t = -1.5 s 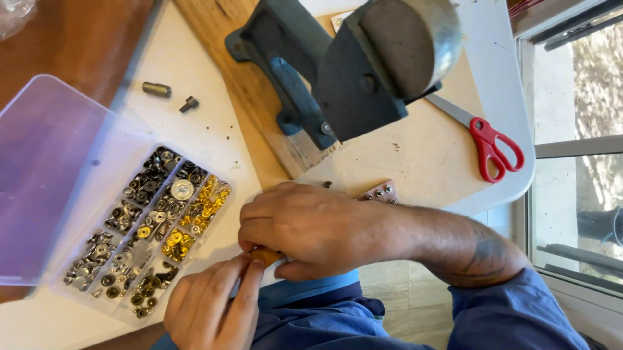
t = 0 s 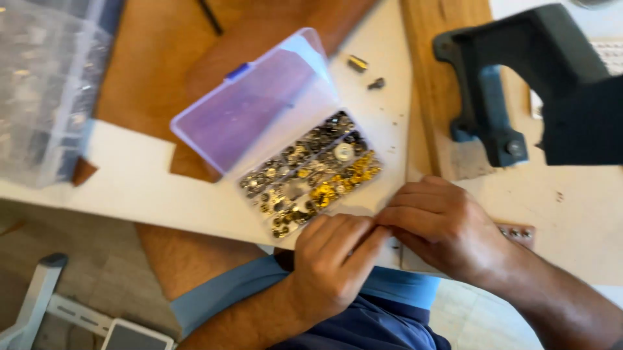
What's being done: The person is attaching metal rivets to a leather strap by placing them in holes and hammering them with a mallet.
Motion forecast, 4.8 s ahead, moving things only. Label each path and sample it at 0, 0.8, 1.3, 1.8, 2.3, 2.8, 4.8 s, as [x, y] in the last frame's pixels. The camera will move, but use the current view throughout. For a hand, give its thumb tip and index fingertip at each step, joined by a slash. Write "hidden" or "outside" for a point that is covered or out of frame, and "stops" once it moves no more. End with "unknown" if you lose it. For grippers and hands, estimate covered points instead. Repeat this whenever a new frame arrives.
studded brown leather strap: [514, 234] [510, 244] [525, 242] [475, 235] [480, 239] [479, 244] [38, 46]
left hand: [378, 236]/[390, 228] [375, 224]/[384, 223] [382, 224]/[385, 220] [383, 223]/[393, 218] [387, 223]/[398, 216] [386, 244]/[392, 235] outside
right hand: [381, 228]/[376, 218] [382, 225]/[381, 206] [384, 222]/[393, 198] [429, 301]/[447, 286] [553, 259]/[563, 232] [524, 262]/[545, 233] [213, 37]/outside

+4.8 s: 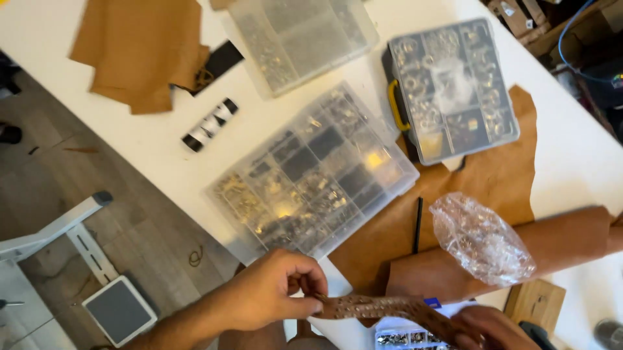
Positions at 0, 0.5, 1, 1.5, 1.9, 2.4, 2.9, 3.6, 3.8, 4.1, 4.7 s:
studded brown leather strap: [389, 307] [287, 250] [307, 193] [310, 173] [319, 171] [325, 177] [316, 181] [332, 176] stops
left hand: [320, 307]/[323, 302] [215, 264]/[218, 257] [255, 203]/[257, 197] [258, 197]/[257, 187] [244, 191]/[248, 176] [256, 241]/[271, 187] [258, 243]/[274, 191] [203, 188]/[185, 137] [166, 173]/[147, 128] outside outside
right hand: [452, 327]/[456, 303] [362, 264]/[359, 236] [356, 198]/[355, 183] [365, 160]/[365, 147] [362, 203]/[371, 188] [294, 198]/[352, 180] [299, 192]/[355, 166] [298, 308]/[315, 287] [302, 255]/[310, 245] [247, 194]/[252, 191] [186, 106]/[192, 108]

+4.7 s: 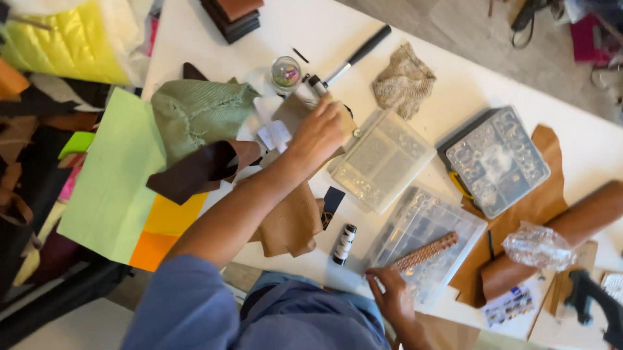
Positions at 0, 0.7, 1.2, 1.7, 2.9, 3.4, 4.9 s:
mallet with black and yellow head: [349, 63] [349, 63] [349, 63] [349, 63] [352, 55] [385, 147] [468, 323]
brown cardboard pattern sheet: [297, 117] [259, 170] [257, 171] [260, 143] [300, 146] stops
flat white stick: [272, 126] hidden hidden [248, 142] stops
metal rivet setter rod: hidden [314, 99] [324, 101] [334, 102] [274, 221] [296, 232] [392, 318]
left hand: [332, 138]/[330, 137] [273, 194]/[274, 193] [270, 196]/[274, 193] [302, 169]/[302, 167] [284, 224]/[287, 222] [304, 236]/[309, 223] [395, 307]/[401, 310]
right hand: [368, 278]/[367, 274] [333, 142]/[332, 133] [307, 101]/[307, 102] [326, 96]/[328, 92] [330, 77]/[332, 78] [384, 133]/[388, 141] [480, 315]/[474, 311]

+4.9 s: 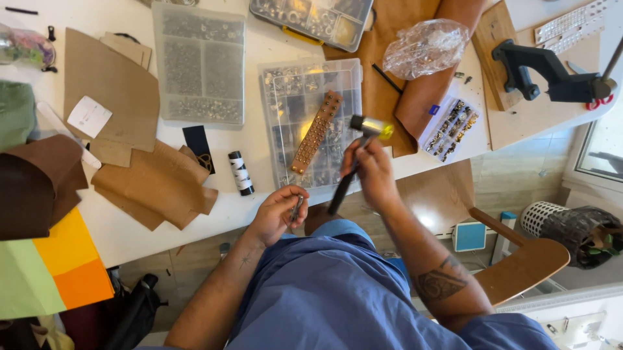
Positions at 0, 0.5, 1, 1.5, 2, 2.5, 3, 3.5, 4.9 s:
studded brown leather strap: [316, 132] [315, 131] [312, 139] [309, 161] [308, 166] [310, 164] [309, 167] [315, 174] [317, 189]
mallet with black and yellow head: [352, 165] [363, 109] [350, 110] [347, 139] [347, 148] [352, 141] [348, 141] [361, 185] [337, 198]
metal rivet setter rod: [297, 208] [274, 182] [274, 178] [271, 189] [269, 199] [267, 194] [266, 194] [273, 204] [288, 212]
left hand: [296, 196]/[306, 195] [289, 175]/[273, 173] [289, 171]/[273, 169] [287, 188]/[275, 180] [286, 195]/[276, 193] [286, 194]/[279, 191] [283, 196]/[279, 194] [294, 205]/[288, 202] [312, 217]/[306, 214]
right hand: [356, 151]/[351, 151] [350, 105]/[358, 106] [344, 109]/[350, 111] [341, 140]/[349, 143] [342, 149]/[349, 153] [340, 144]/[349, 146] [337, 145]/[344, 145] [349, 173]/[358, 176] [334, 176]/[341, 183]

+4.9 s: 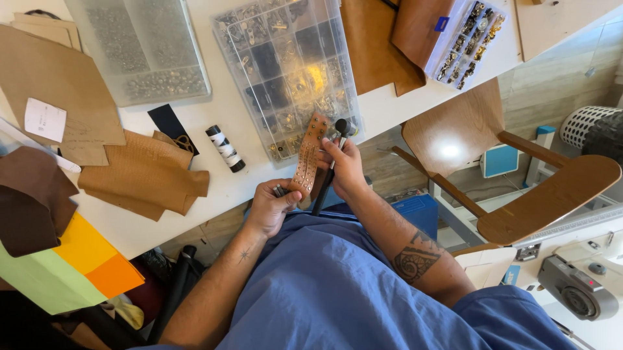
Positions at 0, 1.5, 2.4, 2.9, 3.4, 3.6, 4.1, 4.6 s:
studded brown leather strap: [310, 157] [478, 223] [607, 140] [594, 100] outside outside outside outside
mallet with black and yellow head: [332, 165] [500, 250] outside [580, 117] outside outside outside outside
metal rivet setter rod: [279, 192] [410, 226] [521, 147] [597, 120] outside outside outside outside
left hand: [306, 193]/[299, 189] [435, 248]/[425, 238] [539, 178]/[526, 163] [618, 145]/[613, 136] outside outside outside outside
right hand: [325, 139]/[335, 146] [536, 229]/[534, 237] outside [597, 85]/[612, 94] outside outside outside outside

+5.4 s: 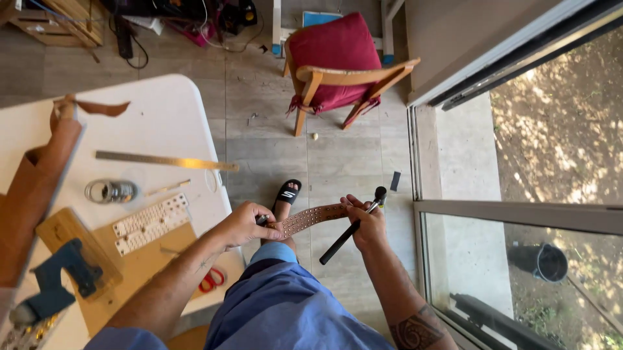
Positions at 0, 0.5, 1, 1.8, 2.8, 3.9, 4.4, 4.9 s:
studded brown leather strap: [311, 217] [318, 6] outside outside outside stops
mallet with black and yellow head: [353, 227] [360, 98] outside outside outside outside outside outside
metal rivet setter rod: [262, 220] [266, 68] outside outside hidden outside outside outside
left hand: [285, 238]/[279, 230] [289, 86]/[282, 82] outside outside outside outside outside outside
right hand: [348, 208]/[364, 207] [355, 84]/[370, 81] outside outside outside outside stops

